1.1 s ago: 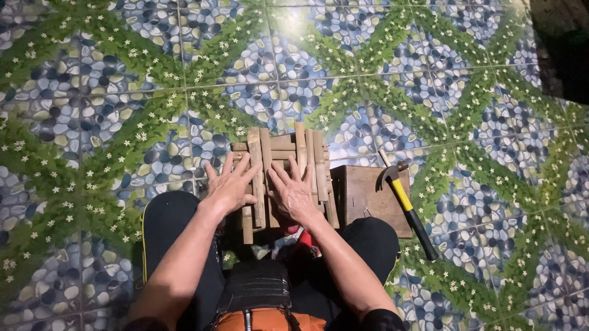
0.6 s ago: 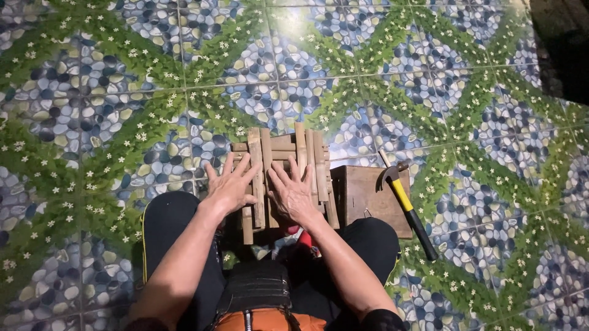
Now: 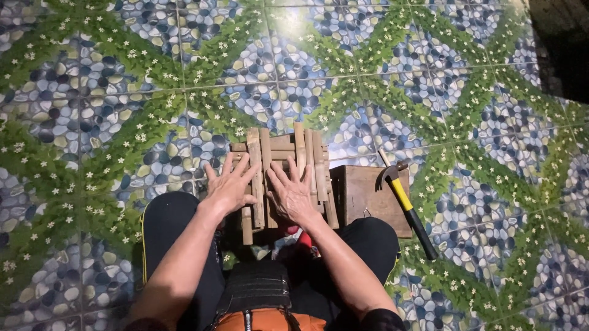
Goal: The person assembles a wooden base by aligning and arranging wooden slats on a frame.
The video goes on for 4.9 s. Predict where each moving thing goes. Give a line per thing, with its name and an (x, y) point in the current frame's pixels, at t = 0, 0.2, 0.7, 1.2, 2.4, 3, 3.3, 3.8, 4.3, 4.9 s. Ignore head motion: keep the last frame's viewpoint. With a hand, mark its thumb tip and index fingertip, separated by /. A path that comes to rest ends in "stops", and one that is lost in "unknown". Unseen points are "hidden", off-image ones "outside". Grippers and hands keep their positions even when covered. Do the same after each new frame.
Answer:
pale bamboo slat: (302, 167) (302, 167) (302, 167) (301, 168) (281, 176) stops
narrow tan bamboo slat: (312, 175) (312, 175) (312, 175) (312, 175) (312, 175) (312, 175) (312, 175) (298, 179) (293, 180) (292, 180)
right hand: (269, 194)/(269, 172) (268, 194)/(270, 172) (268, 195)/(269, 172) (297, 183)/(293, 164) (277, 188)/(278, 173) (277, 186)/(279, 172) (304, 179)/(306, 165) (294, 181)/(294, 179) (292, 182)/(294, 180) (290, 183)/(293, 180)

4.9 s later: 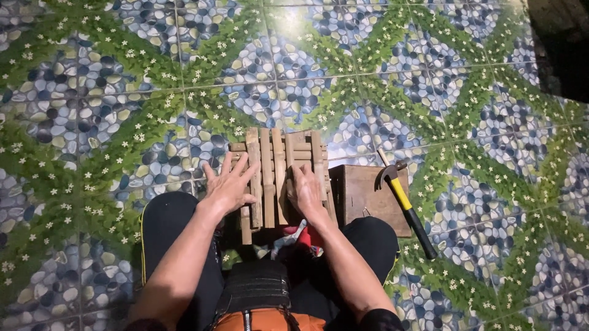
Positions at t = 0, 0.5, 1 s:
brown bamboo slat: (318, 166) (318, 167) (305, 168)
right hand: (289, 183)/(292, 179) (315, 172)/(315, 170) (304, 178)/(307, 175)

